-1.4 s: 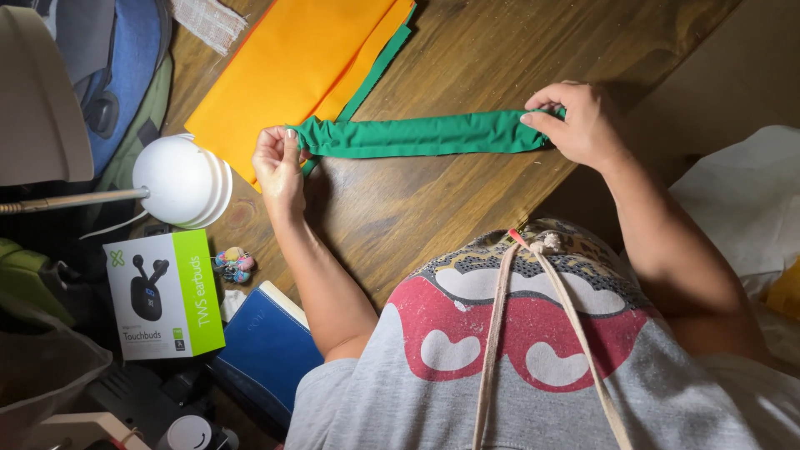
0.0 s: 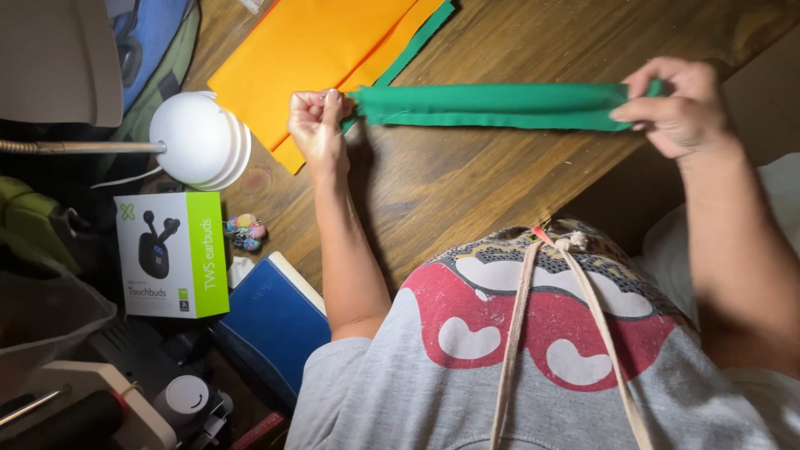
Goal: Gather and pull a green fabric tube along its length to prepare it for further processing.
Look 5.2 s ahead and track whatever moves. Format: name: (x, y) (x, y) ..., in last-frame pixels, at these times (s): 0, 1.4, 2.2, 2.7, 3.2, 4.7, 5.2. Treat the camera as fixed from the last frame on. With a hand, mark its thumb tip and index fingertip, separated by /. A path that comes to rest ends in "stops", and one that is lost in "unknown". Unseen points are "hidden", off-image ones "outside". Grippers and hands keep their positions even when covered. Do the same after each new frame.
green fabric tube: (494, 106) (662, 95) (545, 72) (469, 124) (534, 120) (541, 126) (559, 108)
left hand: (335, 91)/(326, 102) (448, 163)/(445, 172) (439, 141)/(433, 163) (273, 109)/(276, 115) (438, 150)/(424, 137) (461, 215)/(438, 193) (509, 160)/(513, 150)
right hand: (613, 112)/(637, 98) outside (470, 132)/(469, 122) (591, 136)/(580, 83) (658, 103)/(637, 69) (661, 41)/(658, 49) (632, 44)/(617, 62)

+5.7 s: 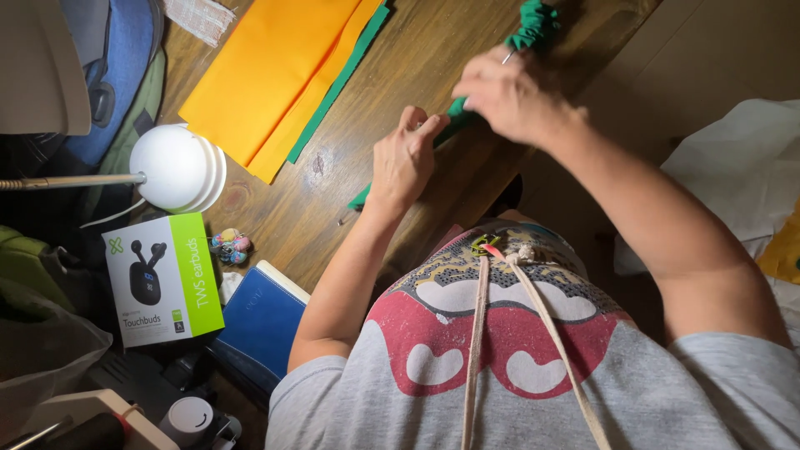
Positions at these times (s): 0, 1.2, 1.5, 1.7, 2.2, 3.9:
green fabric tube: (460, 110) (454, 143) (452, 145) (448, 151) (445, 134) (471, 116)
left hand: (427, 133)/(443, 118) (441, 158)/(428, 155) (433, 159)/(432, 149) (435, 161)/(420, 171) (430, 157)/(416, 167) (430, 147)/(432, 149)
right hand: (466, 98)/(460, 93) (455, 123)/(462, 129) (457, 122)/(463, 125) (459, 117)/(458, 123) (473, 100)/(466, 100) (534, 93)/(514, 80)

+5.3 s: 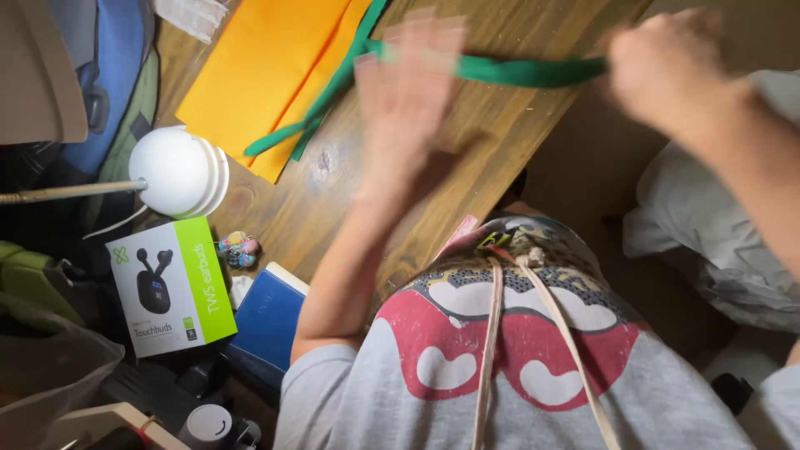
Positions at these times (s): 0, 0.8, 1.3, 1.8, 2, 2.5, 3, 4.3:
green fabric tube: (481, 69) (495, 136) (411, 114) (395, 111) (419, 114) (486, 25) (444, 30) (529, 39)
left hand: (487, 137)/(461, 30) (490, 153)/(459, 138) (529, 146)/(506, 128) (499, 145)/(483, 133) (514, 141)/(519, 122) (402, 108)/(397, 99) (419, 78)/(447, 103) (492, 130)/(504, 112)
right hand: (624, 62)/(620, 68) (743, 98)/(693, 84) (566, 133)/(568, 115) (632, 124)/(669, 52) (594, 105)/(582, 102) outside (487, 54)/(507, 55) (508, 116)/(503, 103)

